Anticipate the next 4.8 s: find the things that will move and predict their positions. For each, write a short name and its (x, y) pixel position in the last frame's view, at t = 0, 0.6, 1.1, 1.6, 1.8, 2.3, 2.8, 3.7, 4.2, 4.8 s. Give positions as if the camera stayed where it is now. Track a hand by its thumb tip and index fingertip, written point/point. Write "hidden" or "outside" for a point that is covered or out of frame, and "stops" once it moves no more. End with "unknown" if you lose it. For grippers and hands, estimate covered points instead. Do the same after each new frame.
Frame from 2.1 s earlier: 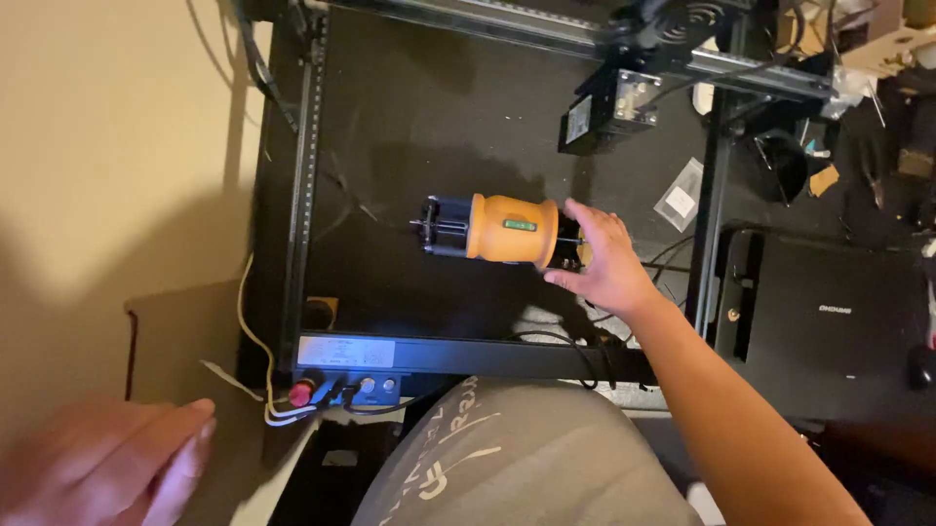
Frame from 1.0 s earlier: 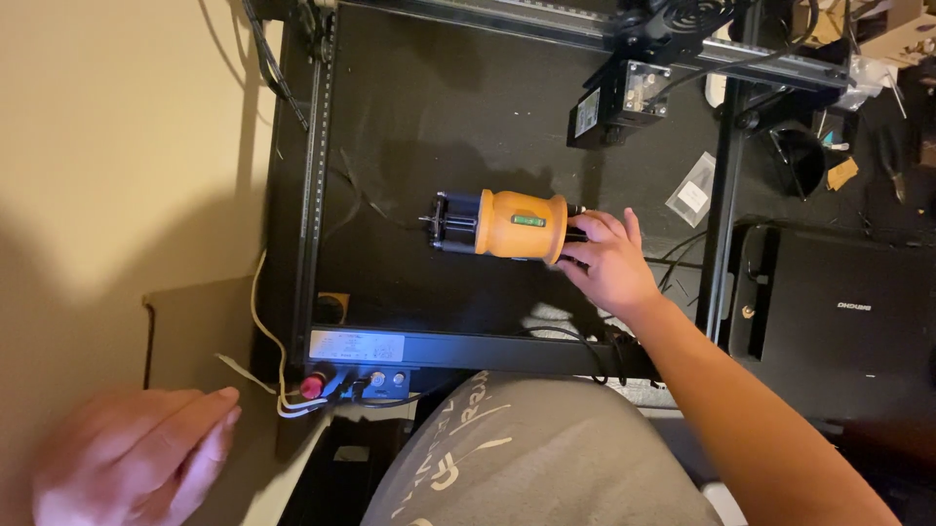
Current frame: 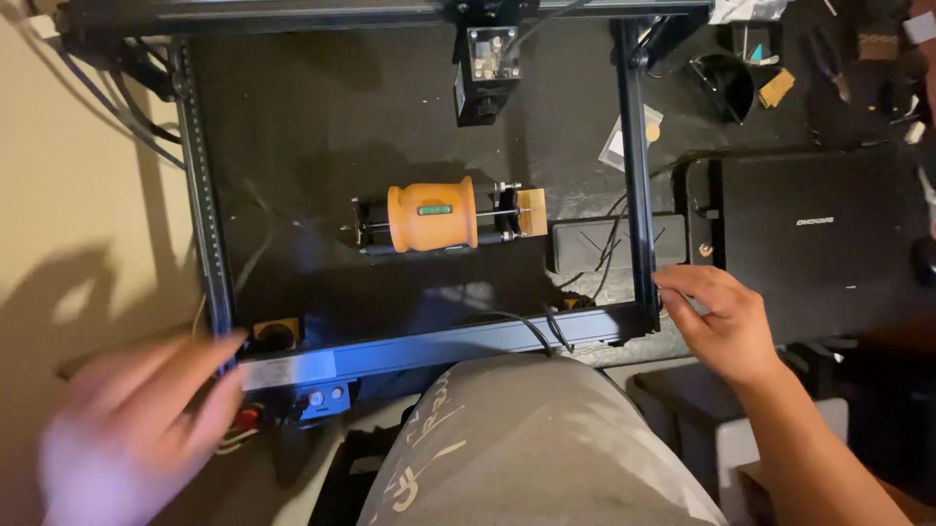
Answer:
black rotary roller attachment: (436, 225) (430, 222) (433, 225) (431, 224) (438, 222) (443, 220) (454, 219) (410, 220) stops
left hand: (237, 369)/(232, 343) (339, 244)/(334, 236) (344, 239)/(350, 237) (345, 236)/(341, 237) (347, 229)/(344, 230) (357, 234)/(354, 224) (338, 224)/(336, 213) (349, 206)/(350, 197) (349, 202)/(352, 193) (355, 200)/(359, 193)
right hand: (667, 295)/(656, 283) (708, 364)/(700, 351) (689, 349)/(682, 335) (488, 247)/(488, 178) (480, 249)/(477, 181) (488, 258)/(487, 187) (493, 252)/(469, 184) (385, 254)/(369, 216) (387, 254)/(369, 216) (389, 247)/(373, 211)

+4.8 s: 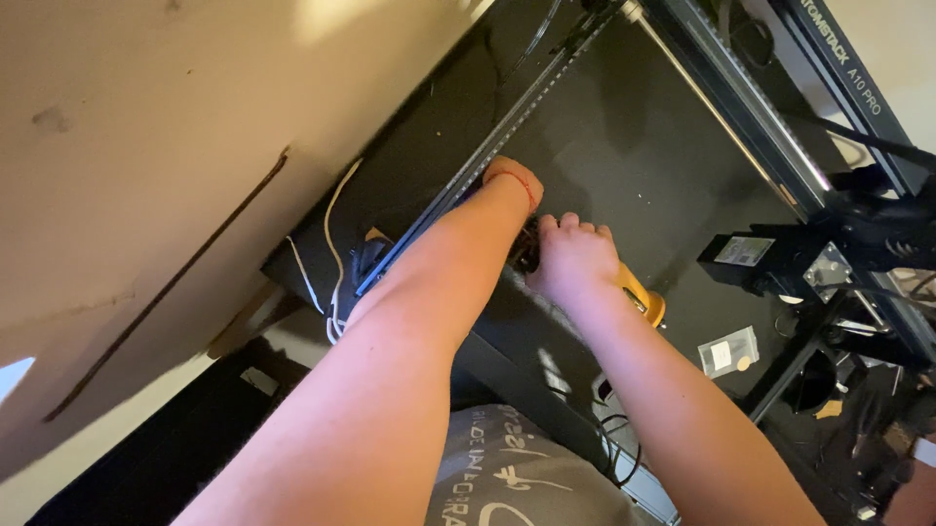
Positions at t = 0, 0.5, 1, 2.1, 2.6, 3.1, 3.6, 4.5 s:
orange wooden cup: (641, 297) (641, 297) (641, 297) (641, 297) (641, 297) (641, 297) (641, 297) (573, 263)
small green spirit level: (636, 300) (636, 300) (636, 300) (636, 300) (636, 300) (621, 297) (660, 333) outside
black rotary roller attachment: (528, 251) (572, 294) stops
left hand: (522, 203)/(522, 198) (543, 195)/(540, 198) (535, 263)/(568, 221) (551, 280)/(591, 227) (613, 325)/(646, 288) (605, 311)/(627, 296) (648, 342)/(678, 334) (610, 337)/(650, 313)
right hand: (536, 273)/(550, 237) (593, 281)/(610, 230) (647, 415)/(658, 394) (645, 423)/(646, 402) (646, 425)/(647, 403) (643, 420)/(647, 399) (653, 428)/(653, 413) outside

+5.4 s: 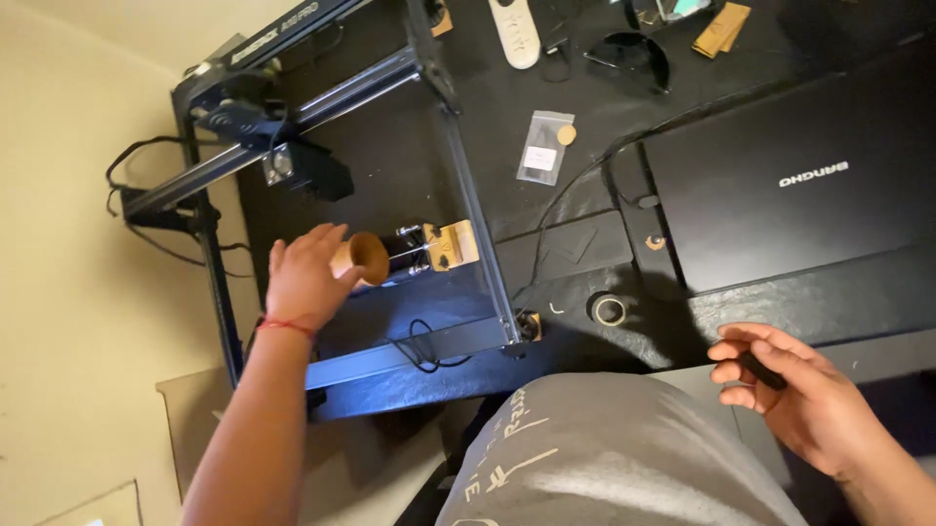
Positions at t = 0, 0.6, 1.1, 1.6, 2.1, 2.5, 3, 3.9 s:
orange wooden cup: (360, 260) (315, 270) (329, 266) (270, 197) (284, 199) (284, 205) (259, 196) (259, 196)
small green spirit level: (762, 370) (532, 401) (470, 412) (491, 366) (461, 337) hidden hidden hidden
laser engraver gantry rail: (278, 134) (278, 134) (278, 134) (278, 134) (278, 134) (278, 134) (279, 153) (293, 179)
laser head module: (292, 164) (292, 164) (292, 164) (292, 164) (292, 164) (292, 164) (292, 164) (249, 221)
left hand: (358, 270)/(343, 226) (283, 292)/(271, 239) (331, 295)/(335, 242) (288, 224)/(260, 183) (312, 210)/(270, 191) (302, 222)/(276, 201) (235, 252)/(229, 220) (275, 232)/(246, 212)
right hand: (755, 345)/(720, 337) (529, 369)/(519, 366) (468, 375)/(463, 374) (485, 331)/(482, 327) (456, 308)/(452, 306) (384, 194)/(381, 173) (355, 124)/(351, 82) (376, 153)/(377, 110)

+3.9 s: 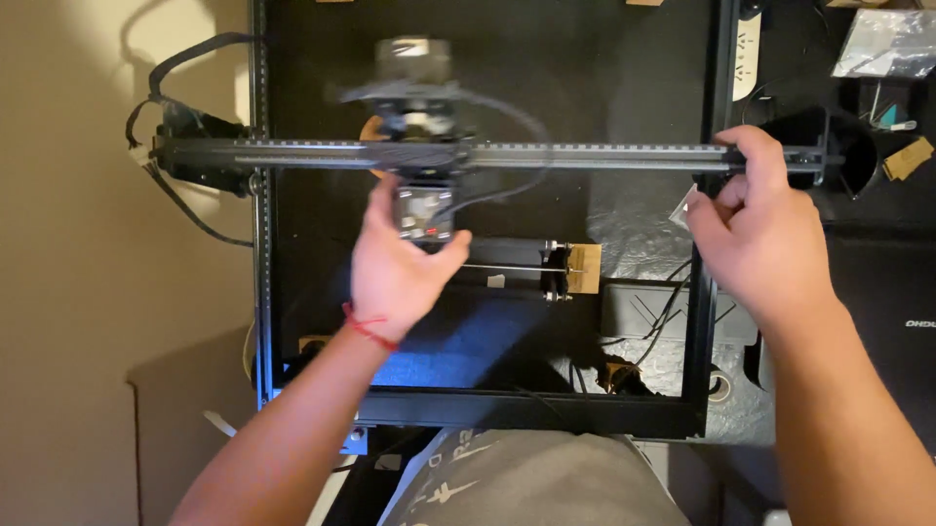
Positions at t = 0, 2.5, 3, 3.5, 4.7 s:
laser engraver gantry rail: (490, 155) (476, 328) (481, 347) stops
laser head module: (424, 202) hidden hidden (221, 398) (237, 359)
right hand: (698, 202)/(721, 145) (692, 375)/(748, 328) (574, 361)/(572, 357) (570, 337)/(567, 336) (561, 332)/(576, 346)

